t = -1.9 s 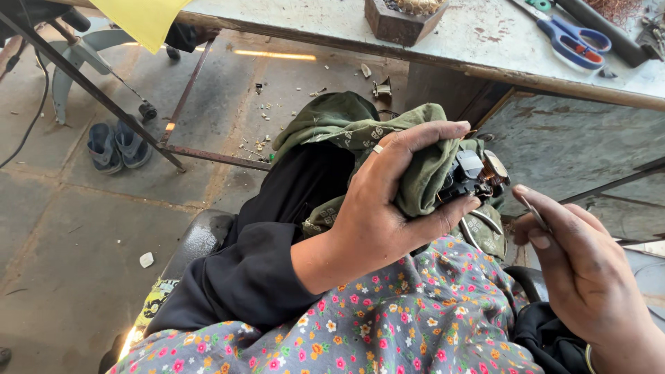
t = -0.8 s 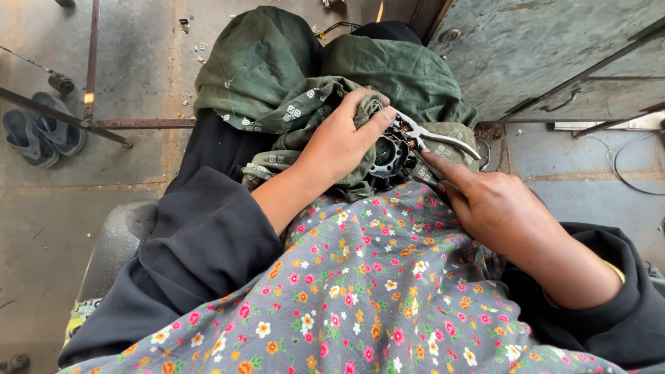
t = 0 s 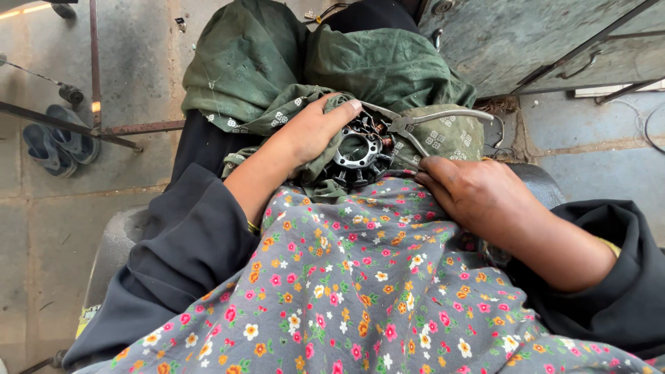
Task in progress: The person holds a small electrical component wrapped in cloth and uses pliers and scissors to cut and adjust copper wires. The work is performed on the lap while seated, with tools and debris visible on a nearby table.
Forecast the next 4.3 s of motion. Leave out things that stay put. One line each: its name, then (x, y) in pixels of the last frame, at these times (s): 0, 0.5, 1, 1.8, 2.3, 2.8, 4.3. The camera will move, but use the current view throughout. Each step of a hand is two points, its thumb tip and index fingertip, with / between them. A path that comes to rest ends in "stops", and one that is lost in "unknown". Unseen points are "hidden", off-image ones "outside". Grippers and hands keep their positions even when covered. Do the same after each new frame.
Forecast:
round black stator with copper windings: (356, 149) (366, 146) (376, 143) (352, 142) (347, 148) (354, 142) (354, 162)
green patterned cloth: (312, 125) (316, 126) (319, 124) (307, 122) (290, 118) (298, 114) (307, 119)
metal needle-nose pliers: (407, 125) (407, 125) (407, 125) (407, 125) (405, 109) (392, 119) (392, 119)
small red-handled scissors: (414, 173) (427, 161) (426, 149) (405, 162) (391, 166) (375, 172) (377, 194)
left hand: (358, 105)/(361, 104) (354, 101)/(359, 103) (359, 105)/(356, 103) (347, 105)/(356, 110) (335, 101)/(344, 96) (340, 97)/(340, 93) (357, 128)/(364, 122)
right hand: (420, 184)/(427, 172) (432, 176)/(444, 168) (452, 175)/(452, 169) (419, 175)/(428, 162) (419, 133)/(439, 125) (407, 179)/(413, 161) (411, 201)/(411, 182)

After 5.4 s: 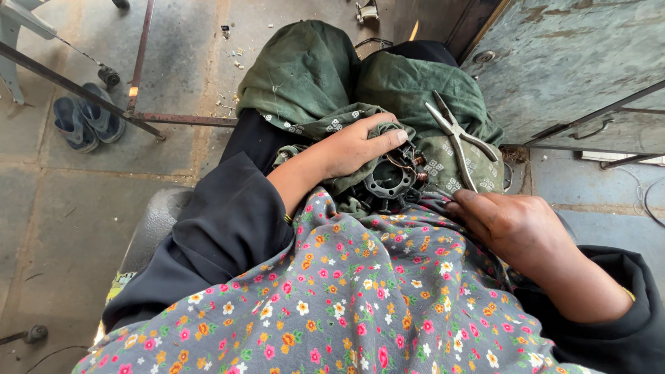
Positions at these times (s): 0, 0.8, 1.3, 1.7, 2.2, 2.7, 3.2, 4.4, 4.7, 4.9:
round black stator with copper windings: (390, 176) (390, 179) (411, 179) (400, 186) (391, 126) (339, 92) (365, 114) (408, 177) (409, 180) (411, 186)
green patterned cloth: (348, 125) (351, 129) (364, 120) (357, 124) (400, 156) (386, 134) (407, 124) (385, 120) (390, 120) (395, 126)
metal needle-nose pliers: (458, 135) (458, 135) (458, 135) (458, 135) (466, 134) (473, 132) (478, 131) (463, 226) (470, 229) (472, 236)
small red-handled scissors: (449, 197) (451, 202) (476, 210) (496, 197) (514, 69) outside stops
left hand: (401, 139)/(403, 140) (402, 135)/(412, 143) (423, 141)/(424, 130) (411, 145)/(425, 137) (368, 64)/(409, 81) (355, 30)/(409, 41) (329, 34)/(394, 36) (422, 154)/(419, 94) (425, 157)/(426, 98) (429, 163)/(434, 104)
right hand: (453, 215)/(460, 203) (455, 221)/(459, 204) (473, 203)/(466, 201) (503, 165)/(488, 172) outside (476, 146)/(483, 133) (490, 137)/(490, 117) (488, 260)/(460, 205) (471, 266)/(451, 215) (464, 280)/(444, 227)

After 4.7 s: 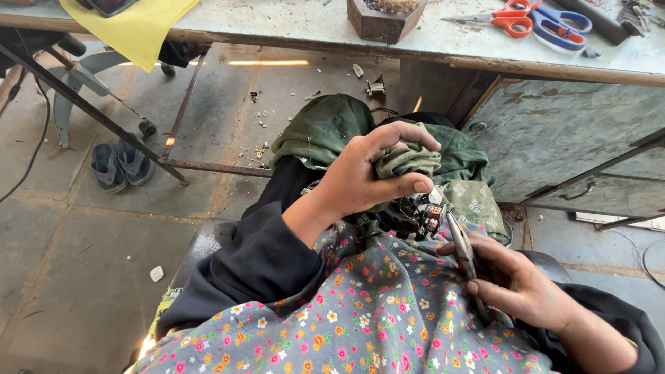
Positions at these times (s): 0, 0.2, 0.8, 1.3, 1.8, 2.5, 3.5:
round black stator with copper windings: (418, 208) (420, 212) (405, 235) (414, 220) (435, 217) (456, 189) (459, 190)
green patterned cloth: (403, 162) (407, 167) (410, 183) (414, 164) (407, 170) (411, 165) (414, 163)
metal needle-nose pliers: (465, 257) (467, 262) (459, 257) (470, 237) (469, 238) (487, 218) (500, 195)
left hand: (431, 190)/(430, 148) (434, 194)/(436, 152) (441, 224)/(450, 187) (451, 185)/(449, 163) (439, 183)/(440, 159) (460, 191)/(454, 145) (456, 214)/(474, 142)
right hand: (467, 290)/(448, 246) (462, 302)/(443, 256) (469, 288)/(463, 242) (477, 249)/(476, 221) (470, 260)/(461, 280) (488, 212)/(481, 226) (500, 211)/(510, 209)

